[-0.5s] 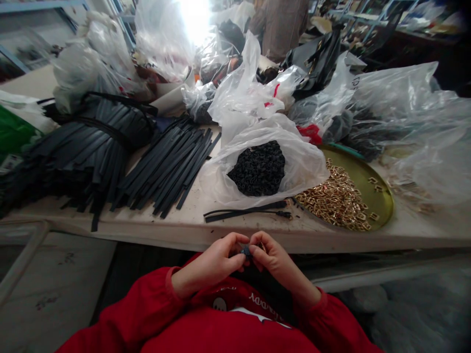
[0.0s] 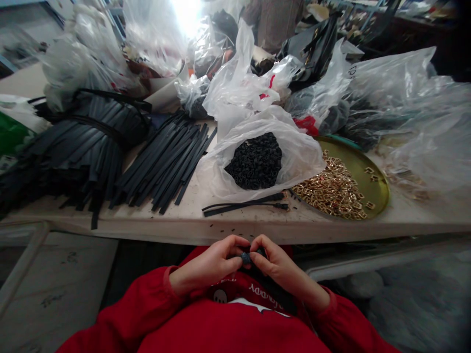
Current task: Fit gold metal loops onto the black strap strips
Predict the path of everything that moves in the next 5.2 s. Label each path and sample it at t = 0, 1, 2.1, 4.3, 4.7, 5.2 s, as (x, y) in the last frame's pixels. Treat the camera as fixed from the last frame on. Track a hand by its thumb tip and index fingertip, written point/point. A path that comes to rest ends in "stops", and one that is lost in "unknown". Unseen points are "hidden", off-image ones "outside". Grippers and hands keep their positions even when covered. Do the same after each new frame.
black strap strip with buckle: (247, 258) (249, 271) (231, 204) hidden hidden hidden
black strap strip: hidden hidden hidden (253, 226) (244, 212) (236, 209)
left hand: (247, 260)/(251, 249) (249, 274)/(242, 287) (194, 176)/(193, 179) (263, 225)/(269, 222) (251, 212)/(258, 209) (243, 199)/(250, 199)
right hand: (250, 255)/(253, 256) (251, 269)/(243, 267) (263, 193)/(267, 187) (360, 260)/(354, 254) (259, 171)/(257, 165) (264, 170)/(262, 167)

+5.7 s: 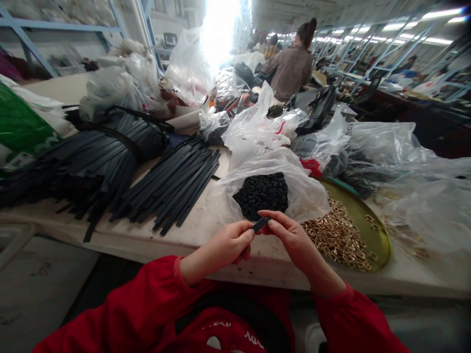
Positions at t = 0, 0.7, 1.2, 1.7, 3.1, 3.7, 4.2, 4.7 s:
black strap strip: (256, 227) (247, 253) (255, 249) (260, 268) (282, 246) (250, 243) (248, 245) (253, 245)
gold metal loop: hidden hidden hidden hidden (292, 236) (264, 256) (260, 258) (273, 250)
small black keeper loop: (266, 221) (262, 237) (264, 245) (262, 267) hidden hidden hidden hidden
left hand: (256, 232)/(262, 238) (253, 253)/(263, 255) (257, 248)/(258, 262) (258, 271)/(256, 287) (276, 251)/(272, 263) (265, 256)/(259, 263) (263, 261)/(256, 265) (261, 254)/(256, 262)
right hand: (267, 221)/(260, 213) (265, 237)/(259, 230) (265, 248)/(260, 243) (260, 271)/(254, 264) (298, 238)/(299, 241) (269, 262)/(267, 265) (266, 266)/(262, 267) (275, 255)/(275, 252)

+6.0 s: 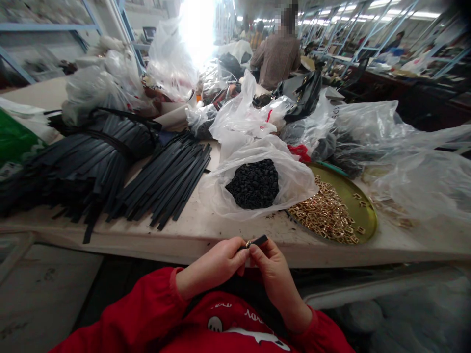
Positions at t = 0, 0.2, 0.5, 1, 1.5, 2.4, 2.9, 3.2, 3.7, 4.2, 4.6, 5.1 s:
black strap strip: (255, 242) (254, 244) (255, 245) (253, 246) (256, 249) (239, 222) (234, 233) (237, 240) (238, 242) (236, 244) (241, 255) (243, 270)
gold metal loop: (248, 244) (247, 247) (248, 246) (247, 249) (248, 248) hidden hidden hidden (241, 244) (249, 251) (259, 251) hidden
small black keeper loop: hidden hidden hidden hidden hidden (260, 202) (249, 226) (250, 236) (245, 244) (247, 249) (247, 257) hidden
left hand: (248, 251)/(246, 262) (248, 253)/(247, 263) (249, 253)/(245, 260) (250, 253)/(248, 258) (253, 253)/(246, 261) (240, 223)/(240, 230) (242, 232)/(243, 238) (244, 241)/(243, 249) (238, 248)/(245, 237) (243, 248)/(236, 240) (244, 258)/(246, 253) (246, 275)/(251, 268)
right hand: (253, 245)/(254, 247) (252, 247)/(253, 252) (252, 248)/(254, 253) (257, 243)/(257, 247) (251, 250)/(256, 250) (261, 205)/(260, 204) (253, 225)/(248, 220) (252, 237)/(246, 229) (248, 241)/(249, 239) (250, 247)/(246, 247) (252, 254)/(260, 259) (248, 266)/(248, 269)

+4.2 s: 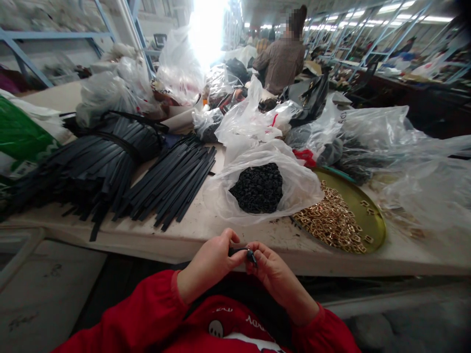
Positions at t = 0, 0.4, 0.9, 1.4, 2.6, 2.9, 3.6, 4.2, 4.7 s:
black strap strip: (239, 248) (243, 260) (245, 276) (253, 294) (252, 299) (252, 302) (238, 233) (230, 224) (230, 224)
gold metal loop: (252, 256) (262, 256) hidden hidden hidden hidden hidden hidden hidden
left hand: (246, 252)/(239, 244) (247, 262)/(249, 258) (248, 280)/(253, 273) (246, 289)/(240, 304) (247, 296)/(239, 313) (245, 297)/(234, 319) (228, 237)/(224, 236) (185, 190)/(183, 191) (212, 251)/(216, 251)
right hand: (253, 252)/(249, 251) (255, 260)/(263, 264) (251, 272)/(251, 275) (254, 279)/(252, 283) (254, 293)/(246, 280) (253, 295)/(245, 280) (264, 232)/(264, 233) (270, 220)/(272, 220) (267, 218)/(265, 219)

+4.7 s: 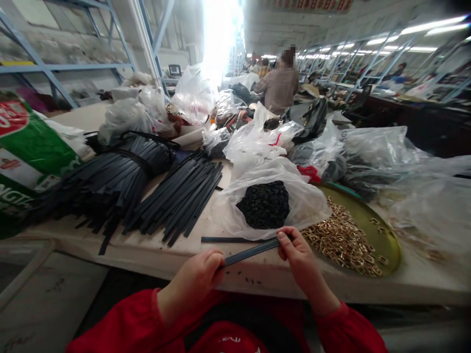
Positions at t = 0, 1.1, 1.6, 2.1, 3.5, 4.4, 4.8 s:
black strap strip: (249, 253) (245, 236) (249, 250) (249, 259) (292, 261) (266, 260) (264, 254)
small black keeper loop: hidden (260, 219) (268, 239) (255, 259) hidden hidden hidden
left hand: (222, 268)/(226, 268) (239, 245)/(243, 248) (241, 258)/(245, 269) (249, 262)/(247, 277) (278, 281)/(277, 290) (262, 270)/(252, 285) (265, 259)/(260, 270)
right hand: (278, 235)/(275, 235) (263, 218)/(261, 215) (267, 241)/(268, 234) (258, 260)/(256, 253) (281, 268)/(268, 260) (278, 252)/(263, 248) (299, 243)/(290, 237)

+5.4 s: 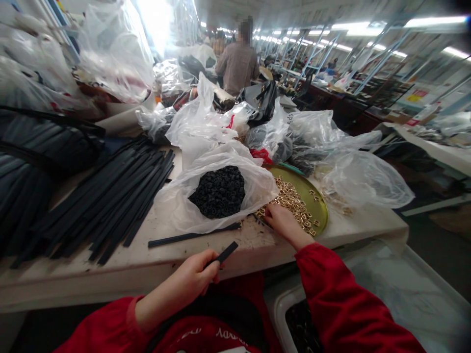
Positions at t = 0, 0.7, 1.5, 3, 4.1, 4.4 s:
black strap strip: (222, 256) (208, 256) (204, 256) (212, 273) (205, 243) (204, 241)
gold metal loop: hidden hidden (214, 268) (204, 280) hidden hidden
left hand: (219, 263)/(217, 276) (212, 266)/(211, 273) (212, 266)/(209, 273) (209, 284)/(204, 292) (205, 246)/(209, 248) (205, 242)/(207, 246)
right hand: (267, 216)/(267, 218) (210, 269)/(212, 264) (211, 275)/(211, 262) (210, 278)/(211, 285) (231, 207)/(229, 207) (228, 205)/(227, 204)

